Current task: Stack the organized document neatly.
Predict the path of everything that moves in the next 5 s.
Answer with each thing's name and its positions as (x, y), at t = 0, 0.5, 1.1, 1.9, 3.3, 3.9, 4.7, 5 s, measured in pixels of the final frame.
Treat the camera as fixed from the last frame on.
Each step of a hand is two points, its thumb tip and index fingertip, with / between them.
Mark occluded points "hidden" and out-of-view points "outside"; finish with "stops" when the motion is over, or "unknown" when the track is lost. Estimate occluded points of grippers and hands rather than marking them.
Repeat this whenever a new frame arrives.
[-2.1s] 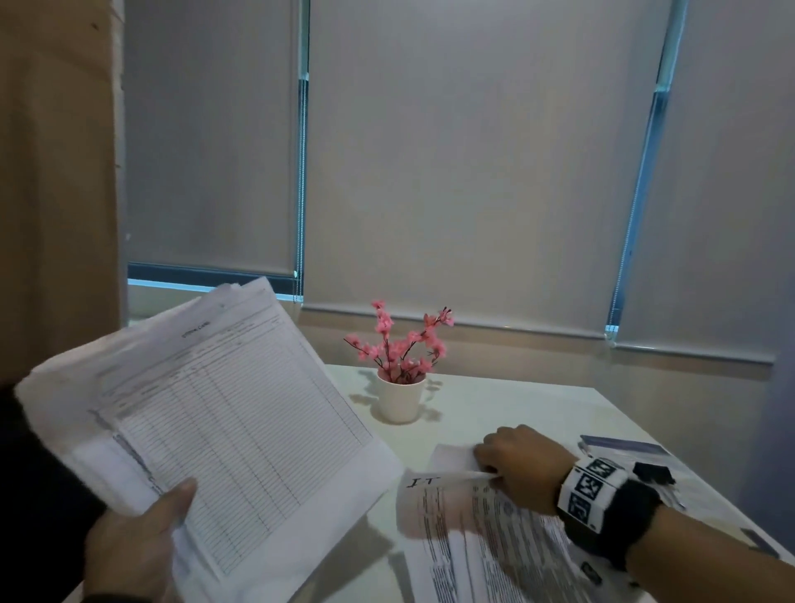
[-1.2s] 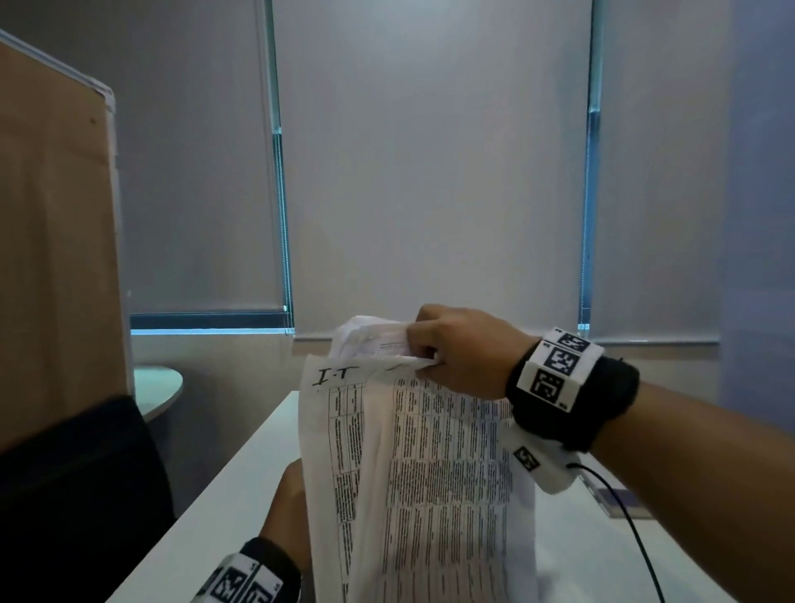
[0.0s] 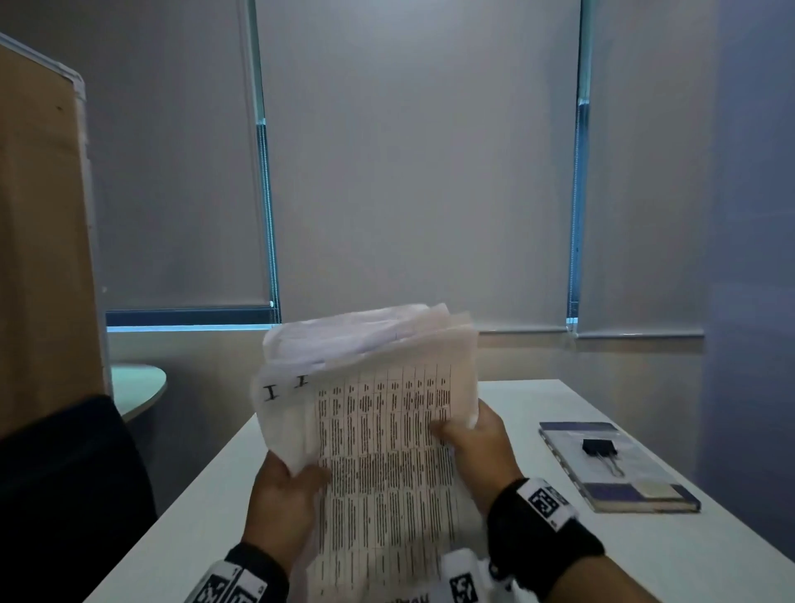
thick stack of printed papers: (379, 454) (394, 461) (368, 445) (370, 508) (373, 522) (408, 515) (381, 428) (390, 452)
left hand: (323, 467)/(322, 430) (316, 467)/(348, 489) (292, 494)/(297, 472) (275, 529)/(276, 492) (283, 536)/(279, 476) (425, 451)/(423, 462) (332, 393)/(337, 391) (331, 443)/(336, 432)
right hand: (431, 423)/(436, 405) (434, 418)/(431, 413) (460, 445)/(458, 433) (490, 438)/(497, 376) (470, 461)/(476, 453) (454, 455)/(460, 446) (424, 402)/(425, 396) (440, 439)/(443, 419)

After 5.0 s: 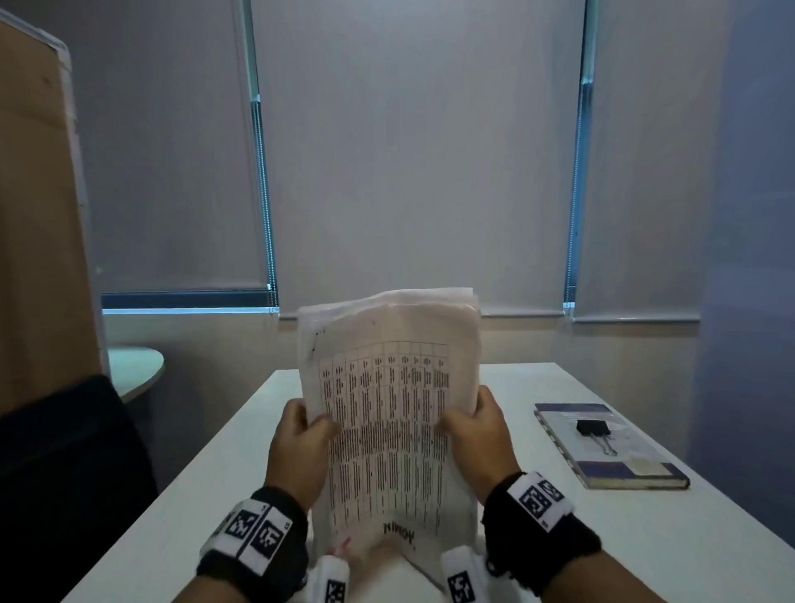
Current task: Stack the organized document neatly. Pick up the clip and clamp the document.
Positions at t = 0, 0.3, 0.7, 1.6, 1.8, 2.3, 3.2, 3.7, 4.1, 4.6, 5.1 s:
thick stack of printed papers: (389, 429) (393, 398) (393, 430) (392, 595) outside (462, 509) stops
black binder clip: (593, 429) (593, 429) (593, 429) (593, 429) (593, 429) (593, 429) (513, 451) (461, 466) (474, 438) (458, 454) (427, 458)
left hand: (331, 420)/(335, 409) (325, 392)/(340, 386) (328, 405)/(347, 398) (348, 490)/(315, 474) (438, 518)/(410, 465) (445, 597)/(410, 506) (457, 589)/(418, 506) (458, 585)/(418, 504) (451, 589)/(418, 507) (444, 468)/(413, 447) (405, 417)/(423, 446)
right hand: (438, 416)/(442, 397) (457, 368)/(449, 365) (457, 401)/(448, 393) (445, 539)/(467, 541) (448, 541)/(465, 544) (443, 534)/(466, 548) (570, 434)/(582, 420) (448, 454)/(451, 471) (467, 413)/(461, 436) (442, 428)/(432, 453) (417, 427)/(438, 440)

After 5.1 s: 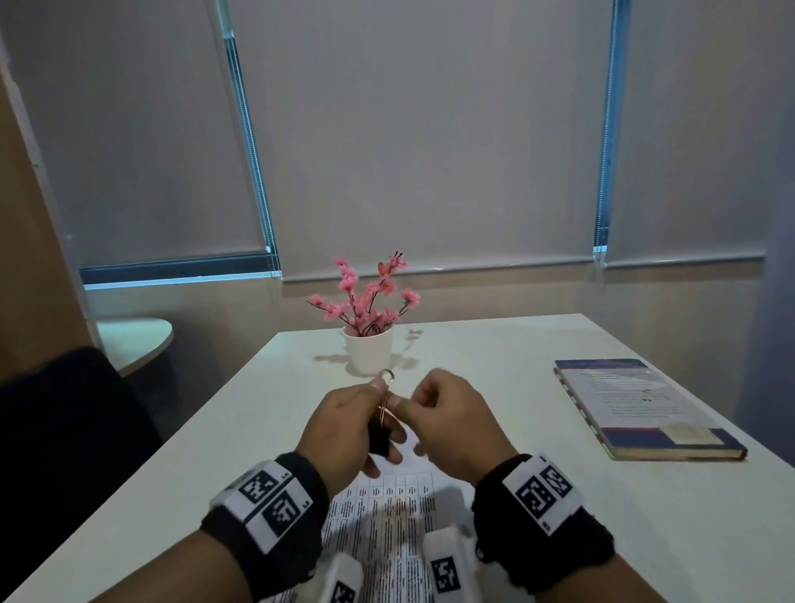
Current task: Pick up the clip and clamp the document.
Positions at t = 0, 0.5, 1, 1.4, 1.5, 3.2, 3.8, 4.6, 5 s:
thick stack of printed papers: (388, 528) (388, 528) (388, 528) (388, 528) (388, 528) (360, 522) (328, 526) (328, 547) (352, 554)
black binder clip: (380, 435) (383, 437) (374, 421) (393, 378) (400, 381) (391, 468) (340, 429) (350, 436) (375, 445)
left hand: (377, 381)/(400, 414) (379, 392)/(395, 424) (372, 384)/(389, 400) (370, 369)/(379, 371) (379, 378)/(399, 372) (347, 446)/(335, 460) (326, 441)/(336, 435) (351, 422)/(339, 429) (368, 469)/(350, 457)
right hand: (390, 393)/(417, 408) (398, 395)/(415, 394) (368, 434)/(361, 407) (407, 377)/(408, 400) (410, 377)/(414, 403) (397, 460)/(396, 468) (363, 422)/(375, 425) (373, 434)/(366, 385) (383, 474)/(376, 386)

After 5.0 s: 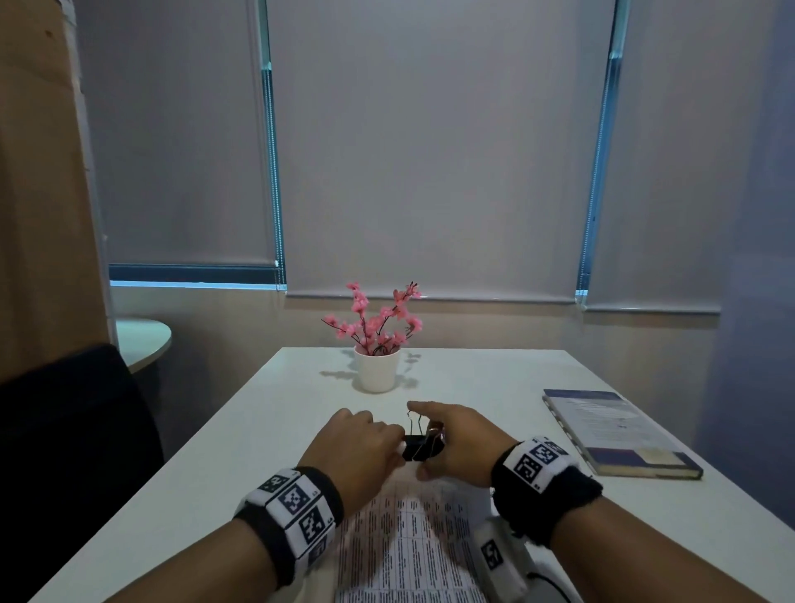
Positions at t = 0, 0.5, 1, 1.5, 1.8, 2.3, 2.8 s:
thick stack of printed papers: (404, 535) (412, 545) (411, 547) (415, 551) (416, 552) (411, 554) (419, 541)
black binder clip: (421, 446) (422, 457) (426, 459) (427, 467) stops
left hand: (401, 471)/(387, 458) (403, 481)/(399, 461) (407, 461)/(398, 453) (410, 468)/(400, 457) (370, 462)/(360, 476) (345, 480)/(344, 452) (334, 506)/(334, 524)
right hand: (415, 475)/(407, 400) (423, 472)/(424, 465) (440, 448)/(418, 458) (421, 497)/(429, 470) (452, 476)/(461, 466) (468, 492)/(473, 451) (482, 489)/(495, 492)

